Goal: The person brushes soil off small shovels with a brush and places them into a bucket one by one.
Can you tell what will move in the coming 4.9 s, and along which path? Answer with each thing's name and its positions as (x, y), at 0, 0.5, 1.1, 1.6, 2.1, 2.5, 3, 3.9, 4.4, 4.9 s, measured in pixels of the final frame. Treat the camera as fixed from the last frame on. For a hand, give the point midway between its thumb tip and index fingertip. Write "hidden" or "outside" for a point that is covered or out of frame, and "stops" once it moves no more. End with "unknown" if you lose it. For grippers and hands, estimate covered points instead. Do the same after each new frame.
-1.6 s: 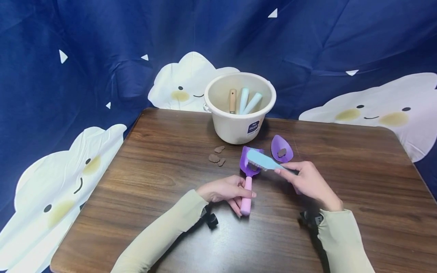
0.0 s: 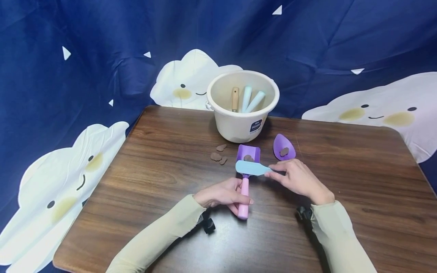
light blue brush: (259, 169) (262, 163) (263, 158) (265, 151) (258, 168) (257, 168) (263, 153) (253, 169) (257, 162) (262, 148)
flat brown soil piece: (249, 158) (255, 153) (254, 147) (264, 154) (274, 161) stops
right hand: (271, 172) (276, 166) (277, 161) (279, 156) (272, 172) (271, 170) (277, 159) (266, 175) (270, 165) (276, 153)

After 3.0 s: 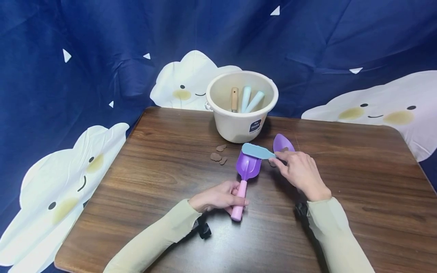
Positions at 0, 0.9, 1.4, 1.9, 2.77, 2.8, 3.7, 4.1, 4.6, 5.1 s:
light blue brush: (263, 153) (252, 169) (256, 162) (261, 148) (253, 169) (253, 169) (261, 149) (255, 161) (254, 165) (259, 153)
right hand: (276, 159) (266, 174) (270, 165) (275, 153) (266, 173) (266, 173) (275, 155) (269, 165) (267, 169) (273, 158)

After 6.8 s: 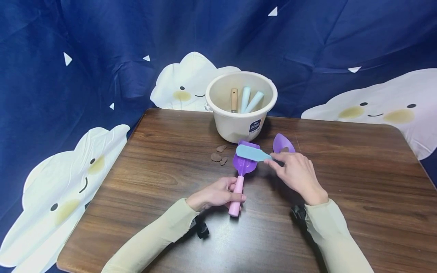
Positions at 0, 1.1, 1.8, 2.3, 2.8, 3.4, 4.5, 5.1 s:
light blue brush: (258, 155) (255, 164) (255, 161) (262, 148) (266, 145) (255, 164) (262, 148) (270, 143)
right hand: (272, 158) (268, 168) (269, 164) (277, 152) (280, 153) (269, 167) (277, 153) (283, 149)

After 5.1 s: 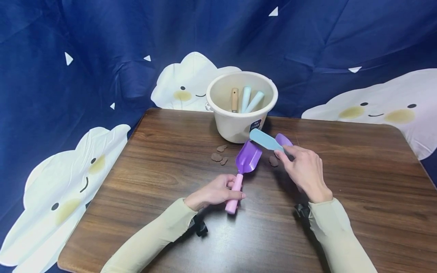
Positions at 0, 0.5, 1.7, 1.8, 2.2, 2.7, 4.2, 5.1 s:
light blue brush: (270, 143) (264, 148) (262, 155) (267, 152) (262, 155) (260, 158) (277, 153) (277, 155)
square purple shovel with pink handle: (240, 175) (237, 171) (236, 171) (237, 173) (240, 174) (240, 173) (239, 129) (225, 118)
left hand: (247, 193) (243, 187) (243, 185) (243, 187) (245, 187) (242, 185) (247, 141) (235, 125)
right hand: (284, 149) (279, 154) (276, 161) (280, 159) (276, 160) (274, 162) (289, 159) (290, 160)

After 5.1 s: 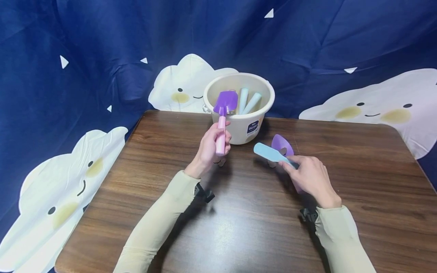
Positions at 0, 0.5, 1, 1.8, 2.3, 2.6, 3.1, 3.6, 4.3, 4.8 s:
light blue brush: (274, 155) (275, 155) (280, 153) (295, 145) (298, 146) (298, 147) (298, 147) (301, 147) (302, 148) (293, 150)
square purple shovel with pink handle: (223, 119) (223, 119) (221, 117) (237, 101) stops
pointed purple shovel with pink handle: (284, 149) (284, 149) (284, 149) (284, 149) (284, 149) (294, 165) (291, 163) (291, 161) (287, 165) (273, 168)
flat brown soil piece: (283, 151) (283, 151) (283, 151) (283, 151) (283, 151) (283, 152) (283, 151) (283, 151) (280, 152) (269, 154)
left hand: (232, 126) (231, 123) (225, 118) (275, 166) (302, 187) (303, 185) (301, 183) (299, 179) (289, 185) (278, 191)
right hand: (287, 161) (287, 161) (293, 158) (309, 152) (311, 153) (312, 153) (313, 154) (316, 155) (315, 156) (306, 157)

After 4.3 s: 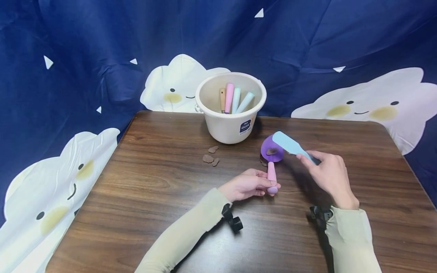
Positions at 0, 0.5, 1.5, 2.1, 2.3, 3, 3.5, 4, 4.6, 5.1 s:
light blue brush: (293, 146) (285, 148) (258, 168) (256, 171) (257, 171) (257, 165) (254, 163) (254, 170) (250, 171) (251, 165)
pointed purple shovel with pink handle: (271, 165) (255, 167) (241, 175) (237, 180) (240, 181) (240, 181) (238, 179) (238, 179) (235, 182) (235, 182)
flat brown soil piece: (272, 151) (261, 153) (251, 159) (248, 162) (248, 162) (247, 154) (247, 152) (246, 155) stops
left hand: (281, 183) (270, 189) (258, 202) (255, 208) (255, 208) (255, 211) (251, 208) (250, 208) (248, 211) (249, 213)
right hand: (306, 154) (297, 155) (271, 174) (267, 177) (268, 177) (270, 167) (268, 166) (267, 175) (263, 173) (265, 166)

